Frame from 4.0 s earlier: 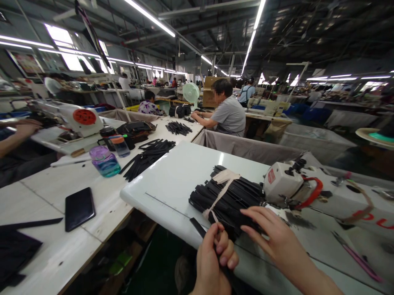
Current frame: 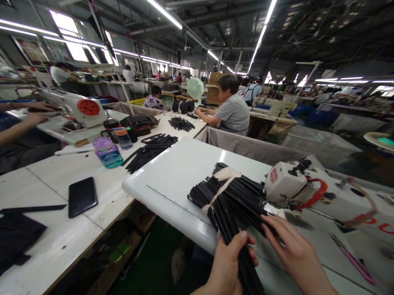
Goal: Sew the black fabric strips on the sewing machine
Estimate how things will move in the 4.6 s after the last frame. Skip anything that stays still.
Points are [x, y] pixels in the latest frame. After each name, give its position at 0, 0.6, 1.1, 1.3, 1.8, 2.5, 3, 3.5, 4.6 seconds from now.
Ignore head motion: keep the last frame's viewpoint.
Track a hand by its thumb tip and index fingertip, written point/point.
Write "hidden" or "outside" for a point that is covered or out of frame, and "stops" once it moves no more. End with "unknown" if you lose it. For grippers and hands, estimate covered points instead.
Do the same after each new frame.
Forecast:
left hand: [246, 229]/[242, 233] [250, 231]/[246, 238] [246, 233]/[247, 231] [246, 233]/[246, 237] [250, 237]/[247, 236] [252, 241]/[250, 235] [252, 244]/[246, 237] [247, 238]/[251, 237] [242, 241]/[243, 234]
right hand: [268, 232]/[261, 220] [264, 235]/[259, 223] [266, 261]/[253, 246] [269, 238]/[261, 232] [272, 224]/[265, 212] [266, 226]/[260, 214] [264, 220]/[256, 210] [276, 280]/[255, 256] [257, 222]/[254, 214]

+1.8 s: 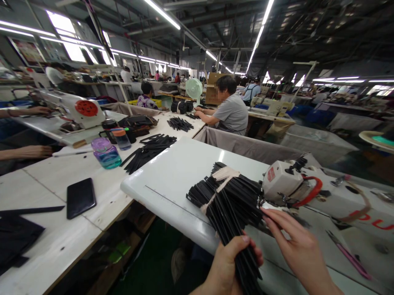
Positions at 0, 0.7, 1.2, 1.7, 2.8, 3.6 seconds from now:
left hand: [248, 236]/[245, 235] [250, 239]/[248, 234] [250, 242]/[245, 236] [245, 236]/[249, 236] [240, 239]/[241, 233] [239, 243]/[243, 233]
right hand: [269, 222]/[262, 211] [264, 225]/[258, 212] [262, 219]/[254, 209] [273, 277]/[253, 254] [255, 221]/[253, 213] [267, 267]/[251, 251]

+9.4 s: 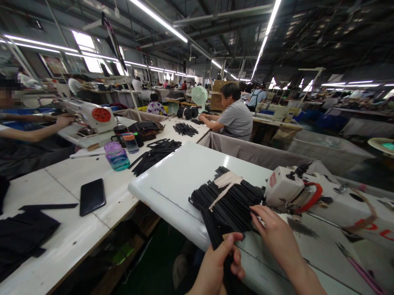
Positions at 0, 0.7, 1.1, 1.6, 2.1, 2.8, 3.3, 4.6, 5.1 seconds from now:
bunch of black fabric strips: [222, 248] [223, 251] [221, 249] [228, 246] [224, 244] [229, 241] [222, 244] [225, 245] [218, 247]
left hand: [232, 233]/[240, 237] [235, 235]/[241, 238] [233, 234]/[240, 237] [235, 231]/[238, 234] [234, 233]/[238, 230] [238, 234]/[238, 237] [233, 234]/[231, 245] [235, 237]/[234, 238] [231, 243]/[227, 240]
right hand: [254, 213]/[250, 208] [254, 216]/[250, 209] [259, 222]/[253, 209] [248, 205]/[248, 197] [251, 206]/[250, 203] [246, 212]/[248, 205] [254, 213]/[251, 208] [257, 250]/[252, 263] [256, 223]/[251, 216]

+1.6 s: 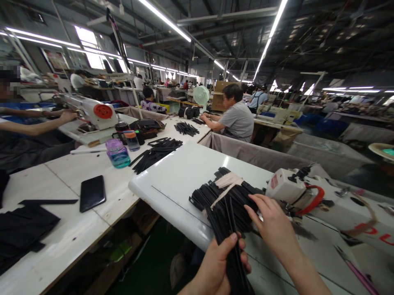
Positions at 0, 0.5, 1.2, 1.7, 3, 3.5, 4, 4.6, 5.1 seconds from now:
bunch of black fabric strips: [229, 246] [225, 243] [229, 241] [222, 244] [226, 245] [219, 247] [211, 248] [204, 250] [211, 254]
left hand: [236, 231]/[238, 234] [235, 233]/[239, 230] [240, 234]/[239, 237] [234, 234]/[231, 245] [236, 237]/[234, 238] [232, 243]/[227, 240] [222, 250]/[224, 245] [213, 240]/[212, 234] [221, 252]/[225, 245]
right hand: [249, 206]/[248, 198] [252, 207]/[250, 204] [247, 213]/[249, 206] [255, 213]/[252, 209] [258, 250]/[252, 263] [256, 224]/[252, 216] [243, 241]/[238, 232] [237, 238]/[235, 230] unknown

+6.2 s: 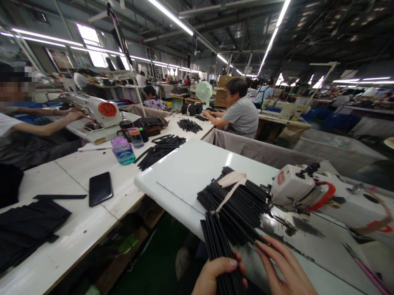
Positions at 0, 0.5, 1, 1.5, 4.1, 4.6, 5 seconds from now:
bunch of black fabric strips: [222, 256] [222, 255] [221, 251] [220, 252] [43, 246] hidden hidden
left hand: [233, 260]/[233, 251] [235, 256]/[234, 249] [231, 254]/[234, 255] [231, 255]/[234, 254] [75, 232]/[71, 235] unknown

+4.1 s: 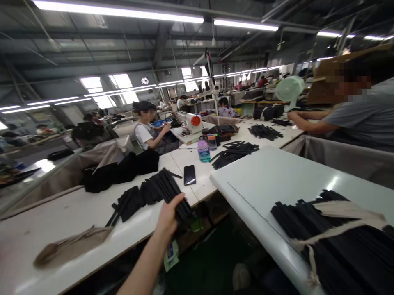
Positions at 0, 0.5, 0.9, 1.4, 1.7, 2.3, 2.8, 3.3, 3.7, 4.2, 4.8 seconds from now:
bunch of black fabric strips: hidden hidden hidden hidden hidden hidden [333, 291] outside outside outside outside

